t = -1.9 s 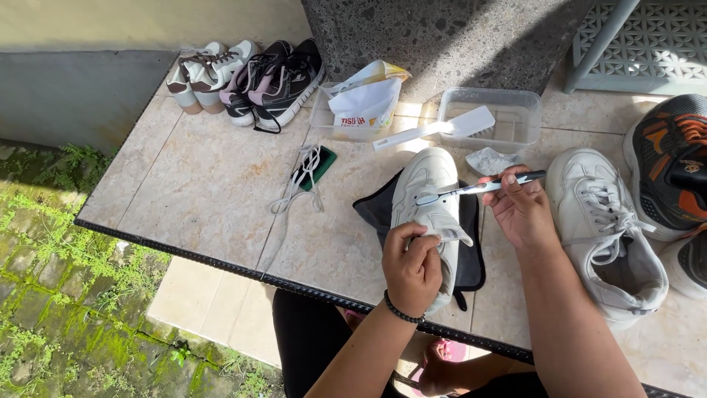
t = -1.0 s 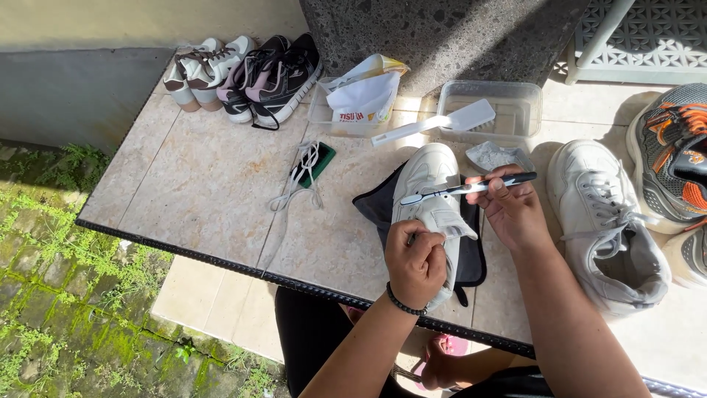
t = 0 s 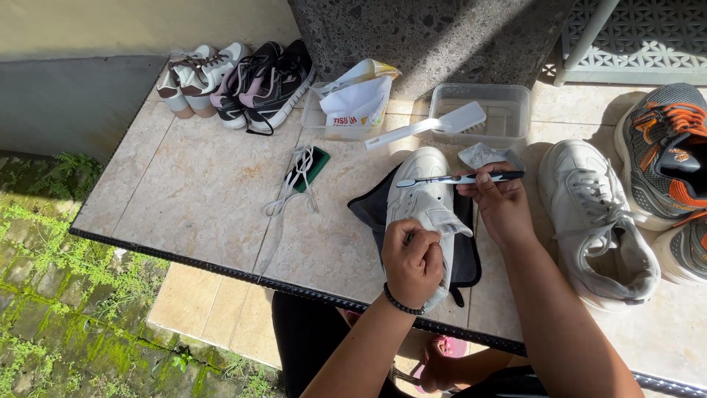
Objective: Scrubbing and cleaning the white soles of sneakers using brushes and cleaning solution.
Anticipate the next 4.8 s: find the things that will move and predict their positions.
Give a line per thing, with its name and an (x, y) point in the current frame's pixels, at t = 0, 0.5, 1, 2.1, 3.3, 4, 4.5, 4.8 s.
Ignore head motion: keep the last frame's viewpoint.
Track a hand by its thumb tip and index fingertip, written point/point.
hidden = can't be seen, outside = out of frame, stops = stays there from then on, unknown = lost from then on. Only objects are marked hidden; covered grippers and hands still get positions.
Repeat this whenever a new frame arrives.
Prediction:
black and white toothbrush: (461, 179) (474, 170) (464, 176) (484, 172) (502, 179) (520, 150) (526, 145) (530, 140)
left hand: (428, 234)/(438, 241) (427, 235)/(437, 242) (426, 233)/(437, 240) (424, 233)/(437, 240) (442, 235)/(434, 230) (402, 238)/(391, 217) (416, 252)/(420, 238) (429, 255)/(421, 233)
right hand: (484, 173)/(482, 172) (497, 165)/(496, 163) (487, 170)/(487, 168) (509, 165)/(510, 164) (528, 168)/(532, 169) (538, 158)/(532, 145) (528, 149)/(526, 139) (537, 150)/(533, 139)

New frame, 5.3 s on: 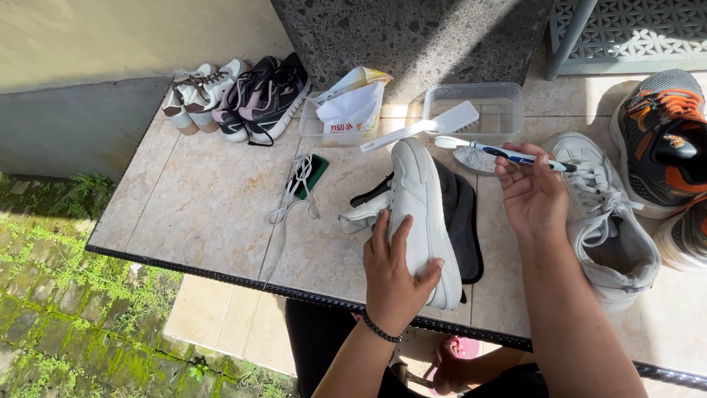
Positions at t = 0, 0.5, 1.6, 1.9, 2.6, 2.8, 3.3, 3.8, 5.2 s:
black and white toothbrush: (505, 154) (486, 161) (470, 163) (467, 169) (486, 176) (469, 158) (464, 160) (470, 163) (489, 167)
left hand: (437, 260)/(410, 219) (459, 273)/(406, 217) (457, 273)/(432, 229) (459, 274)/(446, 238) (474, 295)/(446, 243) (476, 294)/(449, 242) (479, 292)/(452, 243) (480, 292)/(453, 245) (480, 297)/(458, 244)
right hand: (539, 155)/(524, 150) (510, 158)/(507, 155) (491, 167)/(492, 167) (482, 173)/(486, 172) (506, 173)/(507, 174) (487, 162)/(486, 162) (477, 168)/(475, 166) (484, 168)/(485, 167) (503, 169)/(504, 170)

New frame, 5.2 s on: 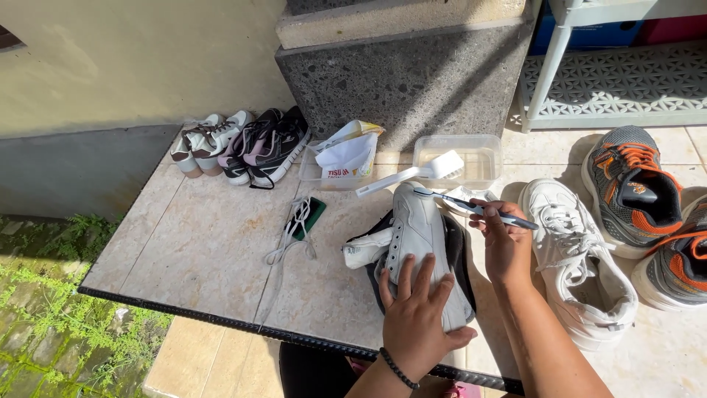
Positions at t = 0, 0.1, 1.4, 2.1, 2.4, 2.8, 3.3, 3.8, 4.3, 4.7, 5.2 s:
white unlaced sneaker: (421, 250) (421, 250) (419, 252) (421, 253) (419, 253) (410, 259) stops
black and white toothbrush: (475, 208) (470, 206) (474, 207) (476, 220) (463, 214) (471, 212) (466, 212) (465, 208) (466, 209) (469, 217) (474, 225)
left hand: (474, 333)/(451, 280) (474, 333)/(451, 281) (473, 332)/(451, 282) (474, 331)/(451, 280) (473, 332)/(449, 281) (454, 337)/(438, 290) (446, 333)/(429, 290) stops

